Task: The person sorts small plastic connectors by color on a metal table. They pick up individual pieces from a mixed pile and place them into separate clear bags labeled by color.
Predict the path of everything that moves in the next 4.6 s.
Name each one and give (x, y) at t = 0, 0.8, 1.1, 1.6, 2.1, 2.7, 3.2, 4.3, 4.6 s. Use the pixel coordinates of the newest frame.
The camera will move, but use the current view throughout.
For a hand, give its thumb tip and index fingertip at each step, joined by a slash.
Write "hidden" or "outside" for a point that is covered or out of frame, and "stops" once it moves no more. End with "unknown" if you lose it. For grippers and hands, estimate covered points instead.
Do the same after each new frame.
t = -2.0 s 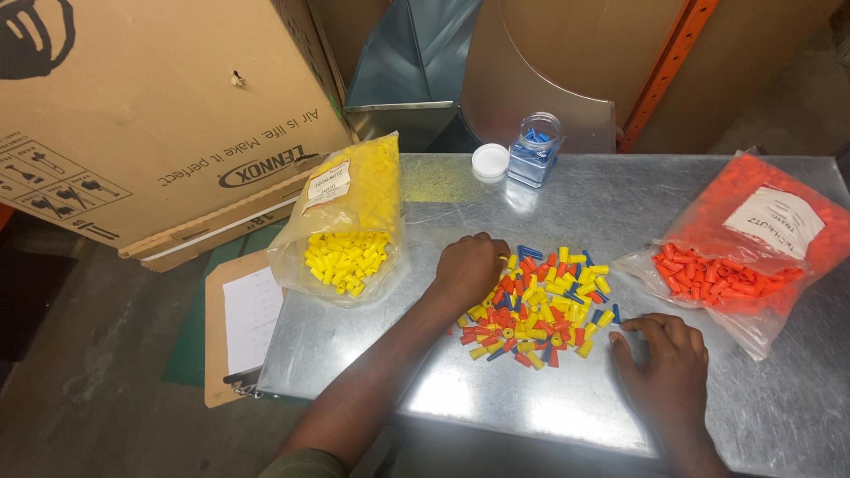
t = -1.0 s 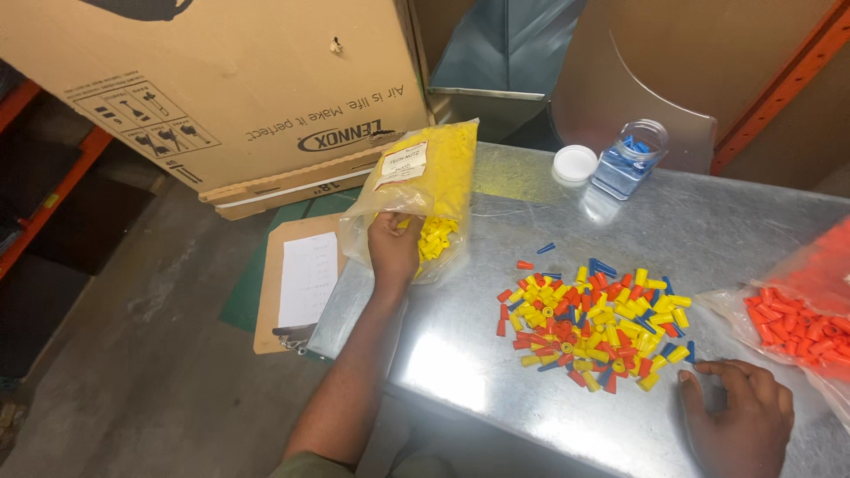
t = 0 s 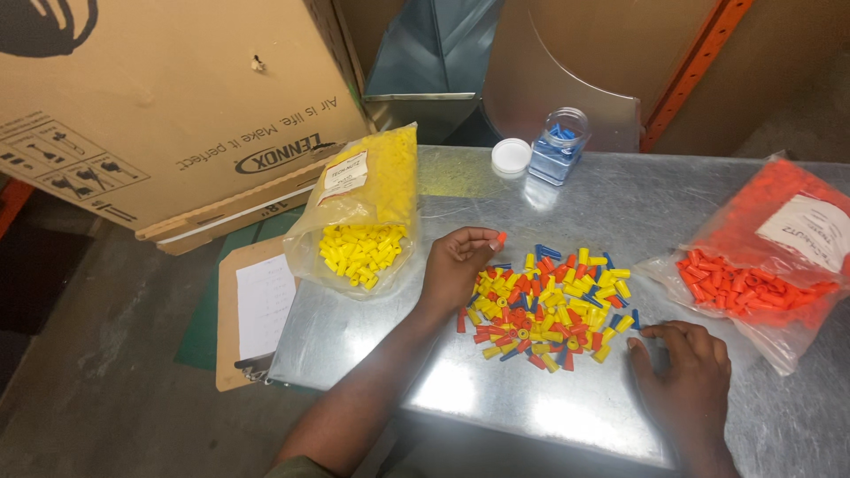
red connector: (501, 239) (707, 266) hidden hidden hidden hidden hidden hidden hidden
red connector: hidden hidden hidden (571, 261) (579, 263) (730, 282) hidden hidden hidden
red connector: hidden hidden hidden hidden hidden (574, 260) (574, 260) (575, 239) (598, 261)
left hand: (501, 245)/(503, 239) (709, 267)/(703, 265) (567, 224)/(573, 224) (564, 274)/(570, 271) (579, 257)/(580, 259) (730, 294)/(742, 281) (566, 236)/(579, 234) (570, 239)/(567, 233) (601, 266)/(595, 262)

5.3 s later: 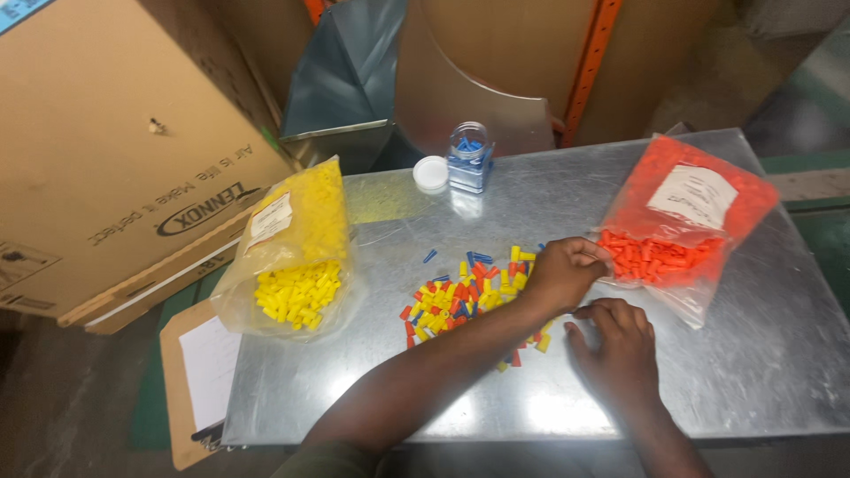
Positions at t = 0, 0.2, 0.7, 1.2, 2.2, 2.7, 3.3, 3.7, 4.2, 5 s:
blue connector: (542, 247) (542, 247) (542, 247) (542, 247) (542, 247) (542, 247) (535, 245) (530, 243) (482, 189) hidden
left hand: (609, 267)/(609, 262) (518, 241)/(531, 245) (499, 270)/(505, 262) (492, 248)/(496, 249) (606, 265)/(612, 264) (391, 360)/(394, 354) (383, 383)/(378, 371) stops
right hand: (573, 329)/(578, 316) (572, 331)/(575, 316) (570, 330)/(574, 316) (570, 330)/(573, 318) (570, 331)/(582, 316) (568, 331)/(570, 319) (544, 241)/(545, 249) (533, 250)/(538, 243) (493, 193)/(490, 192) (464, 253)/(459, 246)

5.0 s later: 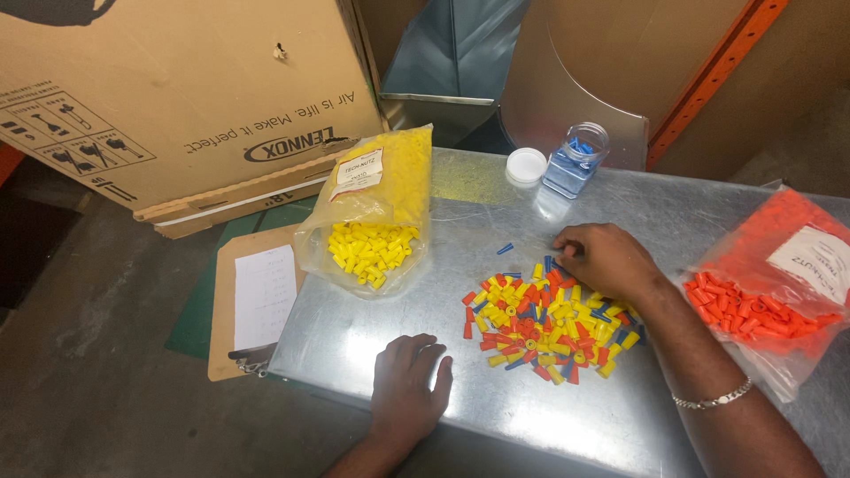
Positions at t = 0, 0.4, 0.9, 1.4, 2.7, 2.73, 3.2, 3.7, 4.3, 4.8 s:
red connector: hidden hidden hidden hidden (548, 276) (548, 276) (590, 261) (838, 316) hidden hidden
left hand: (445, 362)/(443, 351) (445, 362)/(442, 350) (445, 363)/(443, 350) (445, 362)/(442, 350) (445, 362)/(443, 351) (445, 362)/(443, 351) (448, 361)/(445, 351) (452, 359)/(449, 349) (452, 360)/(449, 350) (536, 380)/(484, 286)
right hand: (561, 258)/(554, 249) (549, 268)/(550, 255) (566, 257)/(562, 252) (589, 202)/(581, 200) (551, 273)/(554, 271) (554, 270)/(555, 269) (606, 263)/(597, 259) (833, 323)/(843, 306) (624, 302)/(635, 270) (584, 296)/(612, 260)

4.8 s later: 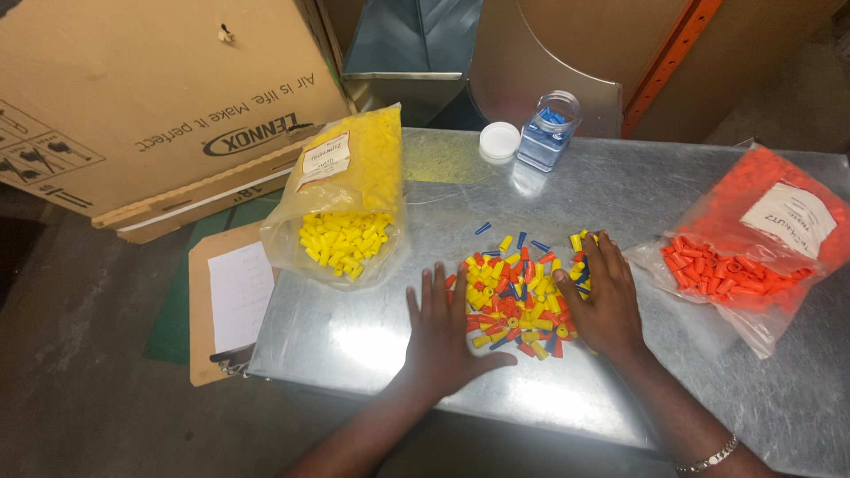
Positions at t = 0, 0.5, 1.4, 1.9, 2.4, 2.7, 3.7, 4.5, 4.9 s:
yellow connector: hidden hidden (575, 186) (575, 186) (575, 186) (553, 165) (296, 192) hidden hidden
left hand: (517, 360)/(459, 270) (514, 356)/(492, 246) (537, 311)/(509, 220) (535, 295)/(506, 213) (500, 323)/(471, 269) (457, 317)/(444, 293) (461, 350)/(454, 343) (467, 325)/(461, 311) (465, 335)/(460, 323)
right hand: (560, 272)/(587, 233) (529, 358)/(565, 257) (554, 237)/(577, 205) (558, 206)/(560, 187) (579, 194)/(574, 175) (562, 186)/(551, 178) (354, 210)/(360, 215) (543, 192)/(535, 191) (548, 178)/(547, 175)

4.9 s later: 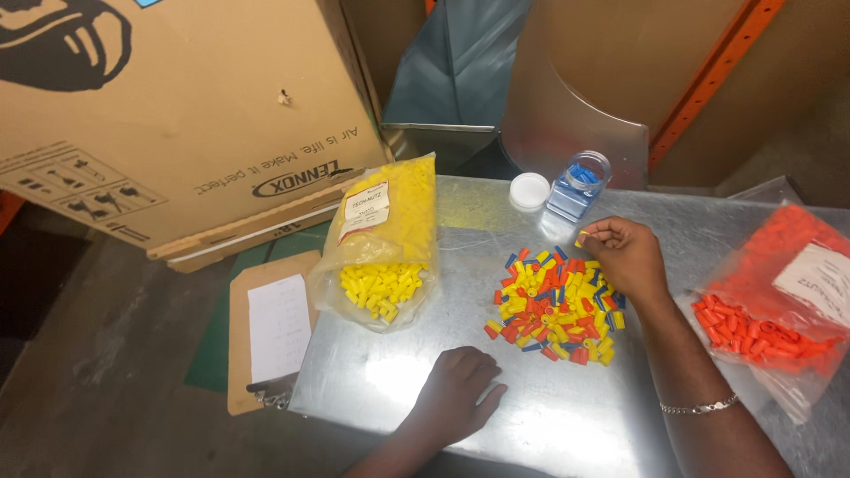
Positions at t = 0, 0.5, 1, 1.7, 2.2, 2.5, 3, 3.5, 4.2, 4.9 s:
yellow connector: (582, 239) (431, 301) hidden hidden hidden hidden hidden hidden hidden hidden
yellow connector: hidden (594, 273) (594, 273) (610, 265) (607, 261) (519, 300) (382, 304) hidden hidden hidden
yellow connector: hidden hidden hidden (594, 266) (594, 266) (594, 266) (594, 266) (594, 266) (592, 242) (448, 314)
left hand: (503, 387)/(499, 375) (499, 401)/(488, 393) (499, 404)/(492, 393) (515, 407)/(508, 390) (513, 414)/(506, 394) (514, 414)/(506, 398) (511, 419)/(503, 403) (517, 414)/(509, 396) stops
right hand: (583, 235)/(581, 231) (430, 298)/(432, 298) (457, 305)/(450, 296) (615, 272)/(608, 257) (610, 262)/(600, 248) (524, 296)/(516, 289) (387, 296)/(394, 280) (614, 266)/(607, 255) (596, 250)/(590, 243) (451, 312)/(454, 310)

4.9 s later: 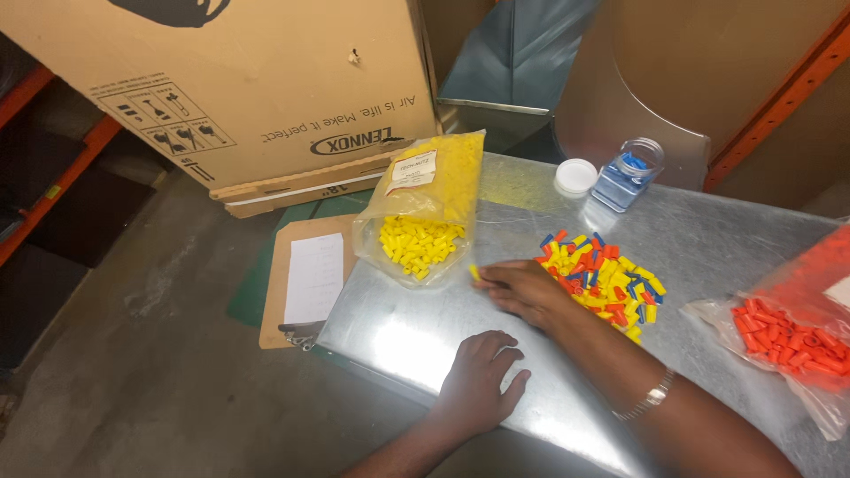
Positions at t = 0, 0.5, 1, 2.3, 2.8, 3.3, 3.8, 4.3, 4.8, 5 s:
yellow connector: (643, 274) (643, 274) (646, 271) (434, 250) hidden hidden hidden hidden hidden hidden
yellow connector: hidden hidden hidden (638, 265) (638, 265) (646, 237) (509, 269) (439, 253) hidden hidden
right hand: (477, 270)/(481, 272) (497, 269)/(490, 264) (660, 281)/(650, 266) (435, 253)/(437, 242) (635, 243)/(625, 237) (643, 244)/(640, 233) (517, 274)/(511, 267) (445, 255)/(446, 244) (592, 240)/(581, 230) (572, 247)/(569, 238)

